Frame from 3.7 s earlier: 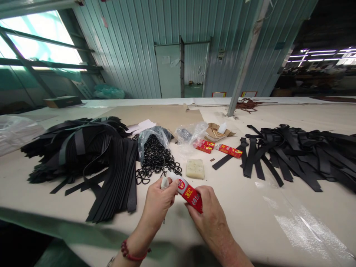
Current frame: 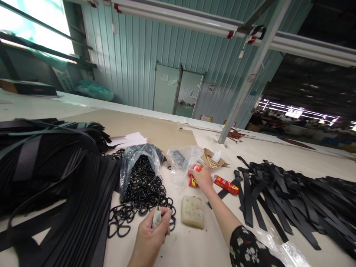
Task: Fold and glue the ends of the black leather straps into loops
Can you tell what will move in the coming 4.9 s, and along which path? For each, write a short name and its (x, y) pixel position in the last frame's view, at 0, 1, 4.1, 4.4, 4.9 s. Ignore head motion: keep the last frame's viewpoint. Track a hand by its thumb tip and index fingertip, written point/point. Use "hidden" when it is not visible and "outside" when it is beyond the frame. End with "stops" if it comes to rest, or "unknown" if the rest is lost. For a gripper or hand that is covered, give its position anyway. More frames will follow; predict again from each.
white-handled awl tool: (157, 218) (185, 265) (108, 259) outside hidden
left hand: (174, 209)/(170, 216) outside/(188, 239) outside outside unknown
right hand: (197, 168)/(200, 166) (186, 260)/outside outside unknown

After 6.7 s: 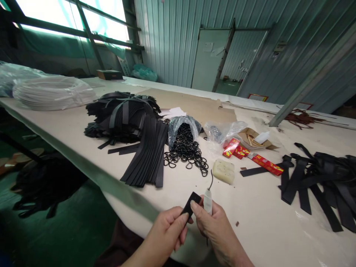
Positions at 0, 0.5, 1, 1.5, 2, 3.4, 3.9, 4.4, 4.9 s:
white-handled awl tool: (208, 205) (193, 169) (190, 165) (199, 182) (203, 183) (201, 229) (200, 207) (198, 211) (203, 216)
black leather strap: (190, 207) (165, 198) (164, 184) (187, 196) (183, 192) (181, 211) (177, 212) (178, 211) (182, 213)
black D-ring: hidden hidden hidden (190, 188) (189, 189) hidden (176, 240) (175, 239) (180, 241)
left hand: (192, 210)/(192, 227) (173, 186)/(172, 196) (168, 181)/(169, 190) (186, 200)/(191, 209) (188, 191)/(191, 198) (186, 223)/(195, 207) (185, 222)/(194, 209) (188, 215)/(193, 217) (191, 217)/(198, 224)
right hand: (192, 200)/(196, 212) (190, 170)/(188, 172) (187, 170)/(188, 173) (194, 190)/(198, 192) (192, 187)/(194, 187) (192, 230)/(190, 233) (188, 207)/(188, 210) (182, 209)/(186, 218) (191, 215)/(191, 215)

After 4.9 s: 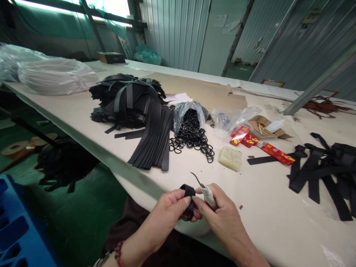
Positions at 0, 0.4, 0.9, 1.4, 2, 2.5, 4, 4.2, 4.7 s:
white-handled awl tool: (209, 198) (212, 222) (214, 241) (225, 206) (224, 189) (219, 185) (297, 168) (282, 161) (270, 159)
black leather strap: (189, 194) (196, 192) (203, 192) (200, 188) (198, 190) (191, 193) (199, 164) (203, 163) (204, 160)
left hand: (197, 198)/(204, 205) (201, 202)/(210, 200) (206, 202)/(216, 202) (207, 197)/(215, 198) (206, 195)/(215, 198) (202, 190)/(209, 199) (195, 183)/(209, 168) (199, 180)/(212, 165) (203, 174)/(212, 165)
right hand: (197, 197)/(196, 196) (208, 209)/(202, 203) (220, 222)/(207, 213) (208, 198)/(207, 197) (202, 187)/(206, 198) (197, 182)/(200, 192) (288, 159)/(267, 160) (274, 154)/(263, 157) (257, 152)/(252, 157)

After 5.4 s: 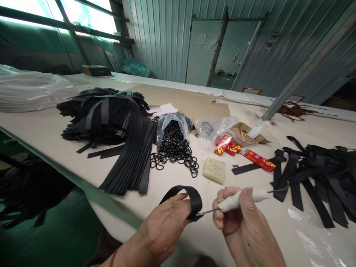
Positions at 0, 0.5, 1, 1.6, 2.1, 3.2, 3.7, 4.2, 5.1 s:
white-handled awl tool: (243, 199) (233, 198) (213, 183) (197, 222) (202, 234) (205, 235) outside (303, 203) (162, 160)
black leather strap: (189, 194) (188, 197) (182, 202) (176, 200) (179, 205) (178, 201) (228, 230) hidden hidden
black D-ring: hidden hidden (174, 249) (169, 257) hidden hidden outside hidden hidden
left hand: (182, 217)/(198, 209) (193, 222)/(202, 234) (188, 225)/(193, 247) (180, 225)/(189, 246) (178, 231)/(179, 261) (187, 249)/(198, 229) unknown
right hand: (242, 187)/(223, 196) (225, 186)/(215, 198) (204, 171)/(202, 189) (179, 221)/(184, 234) (180, 230)/(188, 245) (183, 233)/(192, 247) (280, 261)/outside (276, 188)/(269, 189) (150, 169)/(158, 171)

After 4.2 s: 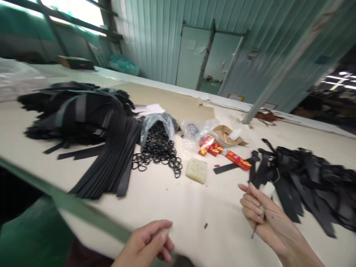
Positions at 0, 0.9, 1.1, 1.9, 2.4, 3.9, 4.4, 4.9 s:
white-handled awl tool: (265, 197) (142, 162) (146, 173) (144, 167) (143, 164) (165, 200) outside (149, 252)
black leather strap: hidden (130, 169) (128, 176) (121, 216) (98, 215) (132, 216) (124, 232) (122, 238)
black D-ring: hidden hidden hidden hidden hidden (139, 215) (121, 243) (117, 254)
left hand: (170, 232)/(174, 228) (108, 221)/(122, 218) (118, 216)/(126, 216) (130, 178)/(134, 178) (112, 186)/(120, 191) (133, 219)/(135, 225) (127, 230)/(121, 247) (125, 234)/(139, 222)
right hand: (246, 184)/(240, 186) (129, 172)/(138, 174) (130, 183)/(144, 184) unknown

